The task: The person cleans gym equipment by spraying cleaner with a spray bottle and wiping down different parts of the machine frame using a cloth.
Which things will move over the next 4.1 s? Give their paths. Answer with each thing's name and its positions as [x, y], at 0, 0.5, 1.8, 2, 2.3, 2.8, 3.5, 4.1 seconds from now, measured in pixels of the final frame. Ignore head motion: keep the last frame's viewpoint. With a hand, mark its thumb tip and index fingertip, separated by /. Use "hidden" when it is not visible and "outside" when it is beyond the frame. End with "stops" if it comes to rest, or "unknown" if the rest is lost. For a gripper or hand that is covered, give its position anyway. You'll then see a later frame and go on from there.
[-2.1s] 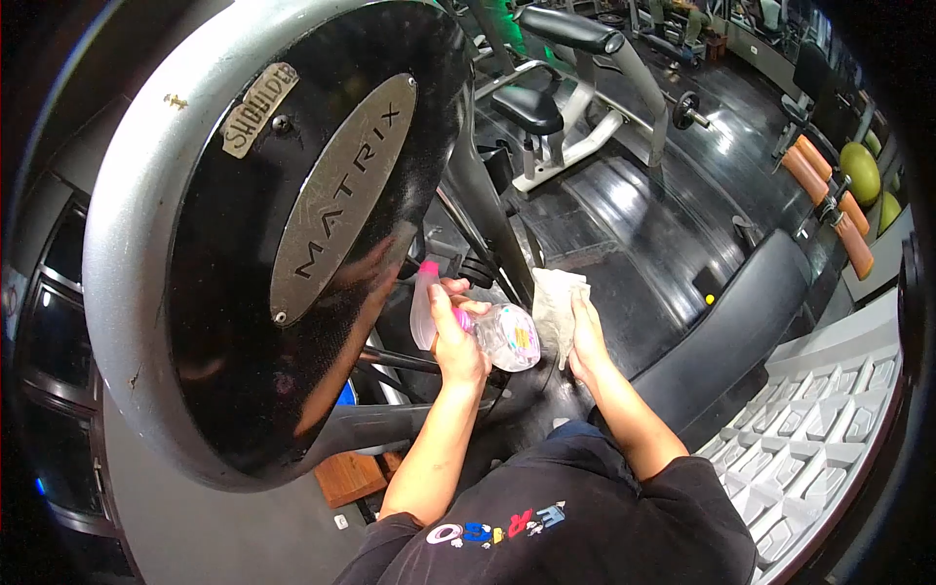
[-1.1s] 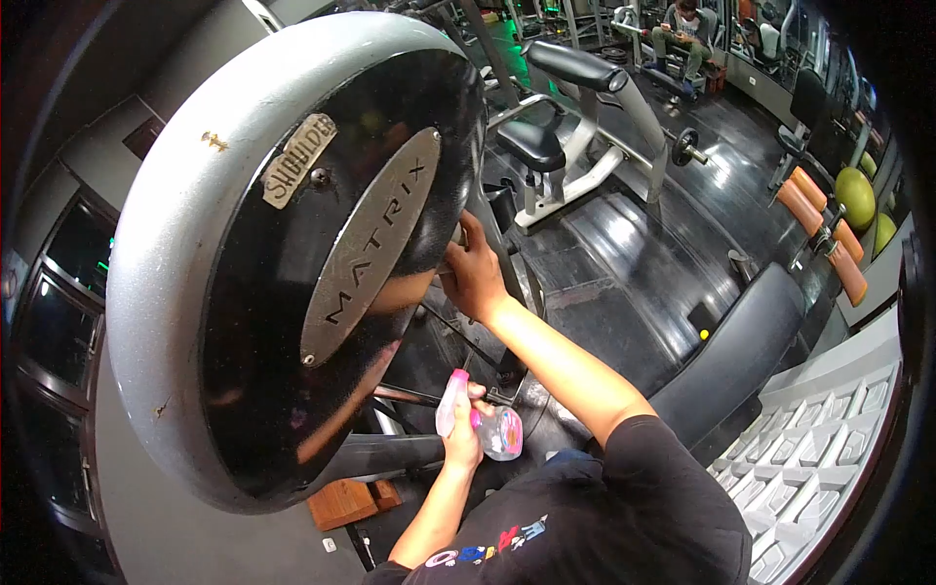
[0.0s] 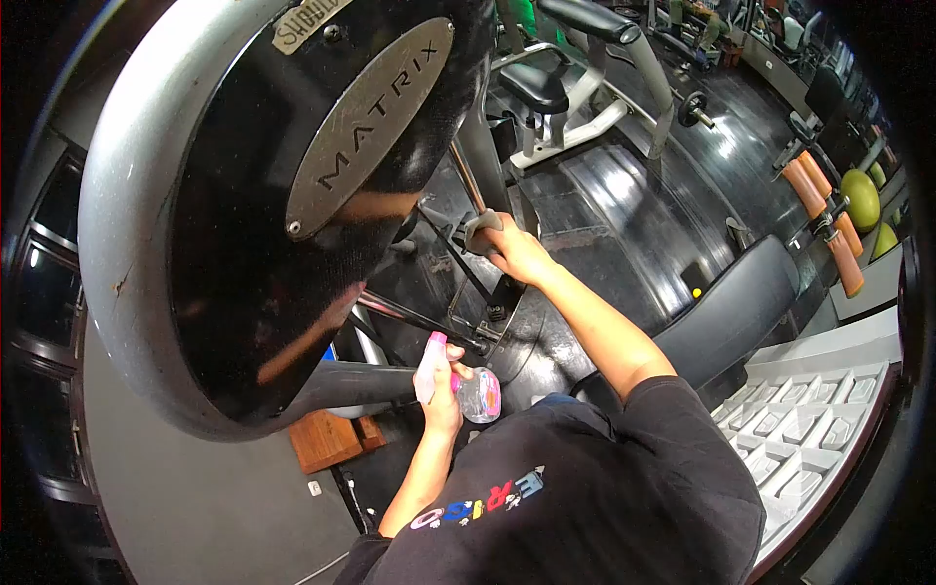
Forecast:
clear spray bottle with pink nozzle: [465, 388] [465, 398] [402, 450] [377, 463] [340, 487] [331, 493] [349, 479] [350, 455]
beige cleaning cloth: [481, 231] [502, 263] [468, 385] [431, 441] [391, 474] [378, 465] [422, 468] [437, 465]
left hand: [438, 359]/[456, 349] [441, 375]/[449, 352] [404, 435]/[415, 410] [383, 458]/[396, 436] [341, 483]/[361, 479] [338, 500]/[343, 491] [350, 464]/[360, 457] [358, 449]/[359, 449]
right hand: [495, 259]/[483, 236] [513, 276]/[508, 269] [481, 403]/[458, 388] [428, 450]/[406, 419] [394, 473]/[370, 464] [376, 490]/[379, 460] [422, 460]/[423, 450] [438, 458]/[438, 450]

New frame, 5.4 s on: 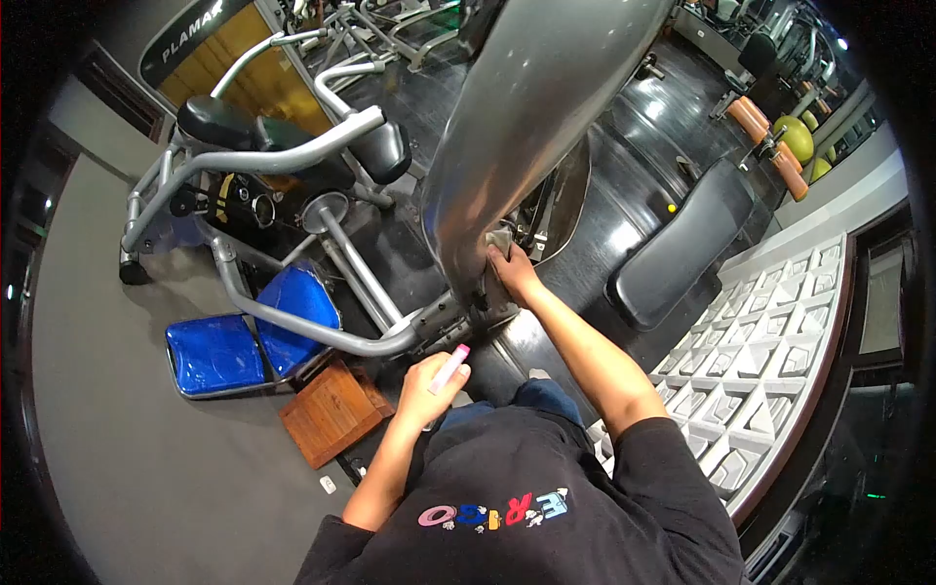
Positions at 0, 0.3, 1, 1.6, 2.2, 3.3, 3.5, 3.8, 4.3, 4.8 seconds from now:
clear spray bottle with pink nozzle: [448, 371] [467, 379] [500, 371] [482, 376] [407, 393] [357, 398] [353, 405] [367, 354] [405, 337] [390, 355]
beige cleaning cloth: [497, 246] [542, 198] [633, 91] hidden [444, 195] [442, 242] [426, 337] [464, 384] [474, 363] [454, 366]
left hand: [469, 370]/[457, 373] [489, 373]/[480, 376] [518, 355]/[514, 356] [504, 370]/[498, 368] [428, 389]/[425, 386] [368, 389]/[372, 394] [363, 394]/[367, 396] [376, 345]/[379, 351] [411, 333]/[406, 341] [399, 352]/[396, 362]
right hand: [489, 235]/[493, 227] [555, 133]/[533, 122] [604, 139]/[622, 117] outside [431, 255]/[416, 234] [434, 288]/[433, 281] [435, 331]/[435, 326] [465, 375]/[472, 374] [478, 355]/[485, 354] [459, 359]/[466, 359]

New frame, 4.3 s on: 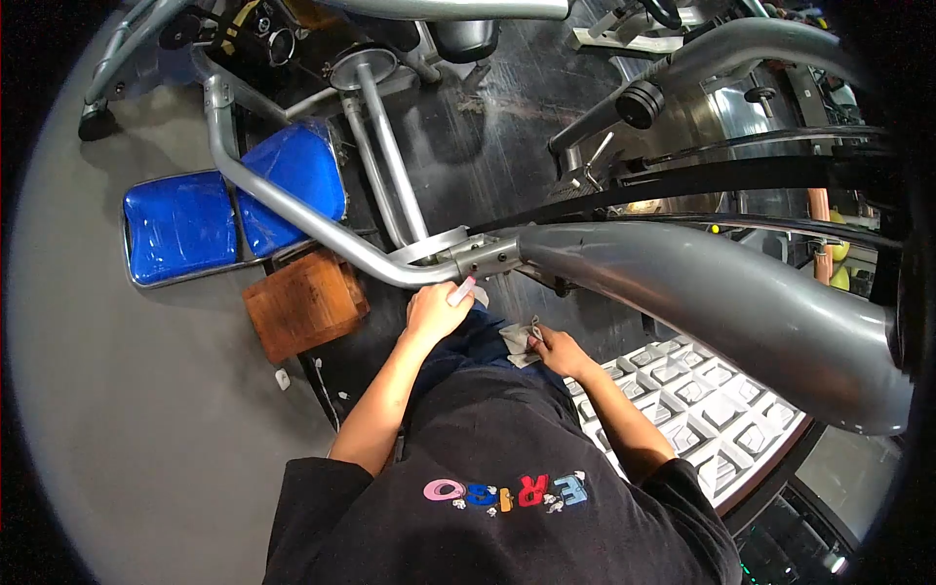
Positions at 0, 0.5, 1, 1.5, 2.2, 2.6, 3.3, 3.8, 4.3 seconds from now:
clear spray bottle with pink nozzle: [459, 294] [431, 309] [415, 282] [369, 303] [362, 328] [357, 335] [341, 333] [350, 348] [347, 351]
beige cleaning cloth: [521, 342] [497, 334] [492, 327] [483, 272] [499, 288] [420, 252] [454, 240] [481, 234] [427, 270]
left hand: [472, 295]/[457, 298] [445, 311]/[434, 317] [430, 285]/[418, 283] [381, 313]/[368, 311] [376, 337]/[365, 333] [372, 341]/[358, 338] [355, 338]/[342, 336] [364, 355]/[355, 349] [360, 359]/[354, 352]
right hand: [531, 338]/[534, 335] [508, 333]/[510, 329] [510, 327]/[514, 322] [478, 293]/[486, 283] [504, 290]/[510, 283] [421, 261]/[425, 257] [453, 230]/[460, 232] [470, 243]/[478, 241] [428, 282]/[432, 282]

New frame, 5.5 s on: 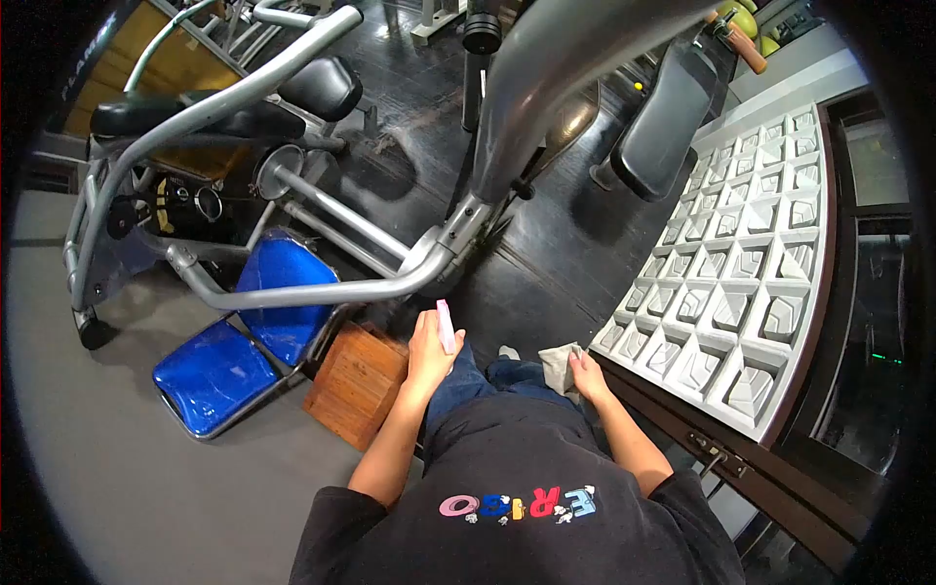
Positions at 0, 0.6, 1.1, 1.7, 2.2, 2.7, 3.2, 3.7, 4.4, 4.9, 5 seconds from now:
clear spray bottle with pink nozzle: [445, 331] [495, 346] [466, 353] [406, 379] [341, 364] [355, 367] [357, 368] [364, 367] stops
beige cleaning cloth: [559, 367] [592, 392] [567, 383] [500, 257] [460, 293] [486, 244] [506, 212] [508, 268] [409, 251] [429, 196] [420, 231]
left hand: [462, 331]/[445, 320] [511, 318]/[493, 324] [486, 329]/[469, 331] [428, 366]/[417, 361] [360, 353]/[351, 350] [372, 364]/[364, 361] [376, 365]/[366, 361] [384, 359]/[375, 354] [383, 377]/[378, 368] [379, 376]/[372, 367] [377, 373]/[370, 365]
right hand: [570, 354]/[569, 350] [606, 381]/[600, 376] [580, 369]/[574, 367] [519, 247]/[517, 242] [475, 267]/[481, 266] [494, 244]/[492, 243] [493, 226]/[490, 231] [529, 259]/[521, 259] [422, 263]/[414, 252] [444, 213]/[439, 200] [431, 240]/[434, 232]

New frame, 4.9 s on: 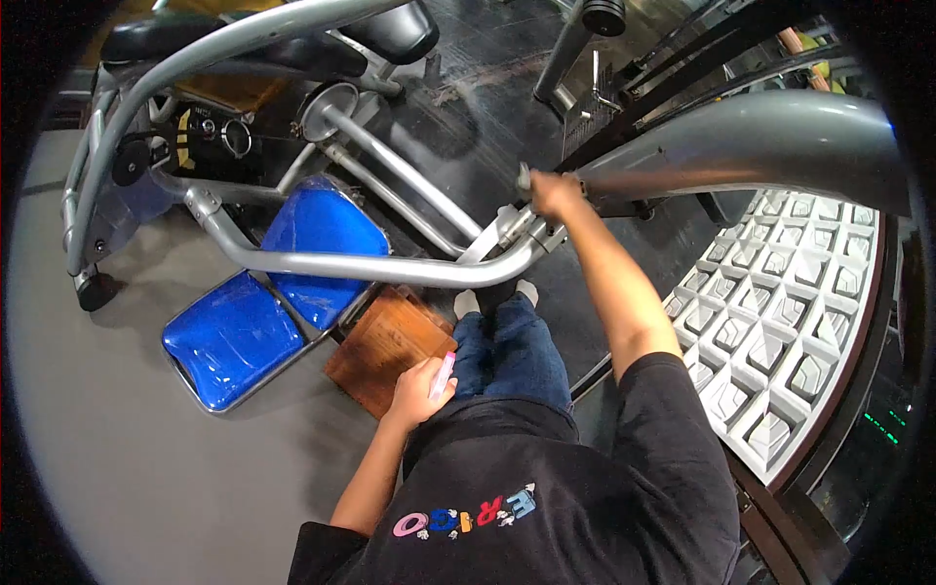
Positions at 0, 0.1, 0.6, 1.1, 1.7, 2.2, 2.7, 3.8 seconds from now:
clear spray bottle with pink nozzle: [442, 376] [440, 376] [433, 367] [495, 315] [424, 356] [396, 326] [379, 312] [372, 294]
beige cleaning cloth: [526, 180] [508, 216] [522, 267] [556, 362] [566, 313] [437, 283] [522, 245] [496, 238]
left hand: [453, 382]/[445, 370] [453, 380]/[444, 368] [449, 368]/[438, 360] [508, 322]/[490, 320] [448, 340]/[436, 342] [410, 311]/[406, 308] [393, 295]/[391, 289] [380, 257]/[384, 245]
right hand: [541, 203]/[536, 186] [520, 229]/[521, 219] [526, 255]/[520, 242] [563, 361]/[558, 349] [572, 313]/[572, 300] [459, 298]/[452, 280] [525, 258]/[530, 238] [497, 244]/[497, 239]

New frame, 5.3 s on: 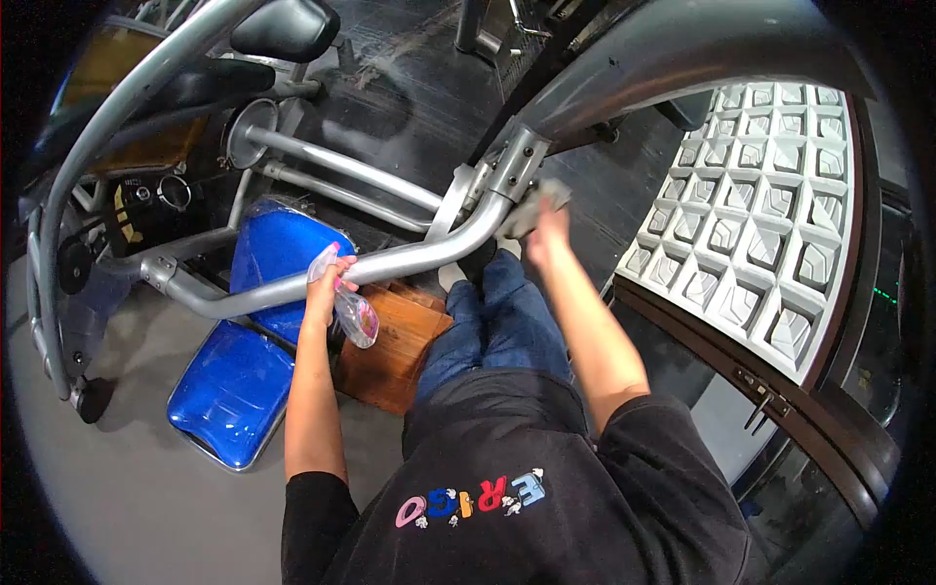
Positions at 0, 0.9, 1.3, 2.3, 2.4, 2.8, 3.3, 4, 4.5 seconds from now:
clear spray bottle with pink nozzle: [347, 301] [345, 301] [371, 328] [462, 268] [476, 254] [549, 220] [568, 220] [574, 226] [554, 243]
beige cleaning cloth: [532, 209] [521, 251] [461, 278] [453, 205] [455, 199] [481, 185] [496, 313] [490, 319] [473, 322]
left hand: [341, 260]/[344, 254] [343, 259]/[344, 247] [383, 293]/[386, 271] [468, 237]/[459, 226] [481, 224]/[467, 212] [539, 245]/[502, 201] [511, 332]/[477, 298] [482, 325]/[489, 315] [435, 332]/[466, 295]
right hand: [538, 198]/[531, 203] [537, 232]/[525, 229] [481, 245]/[465, 257] [494, 310]/[466, 245] [502, 296]/[475, 235] [535, 241]/[521, 206] [552, 230]/[533, 197] [556, 227]/[543, 209] [530, 239]/[524, 233]

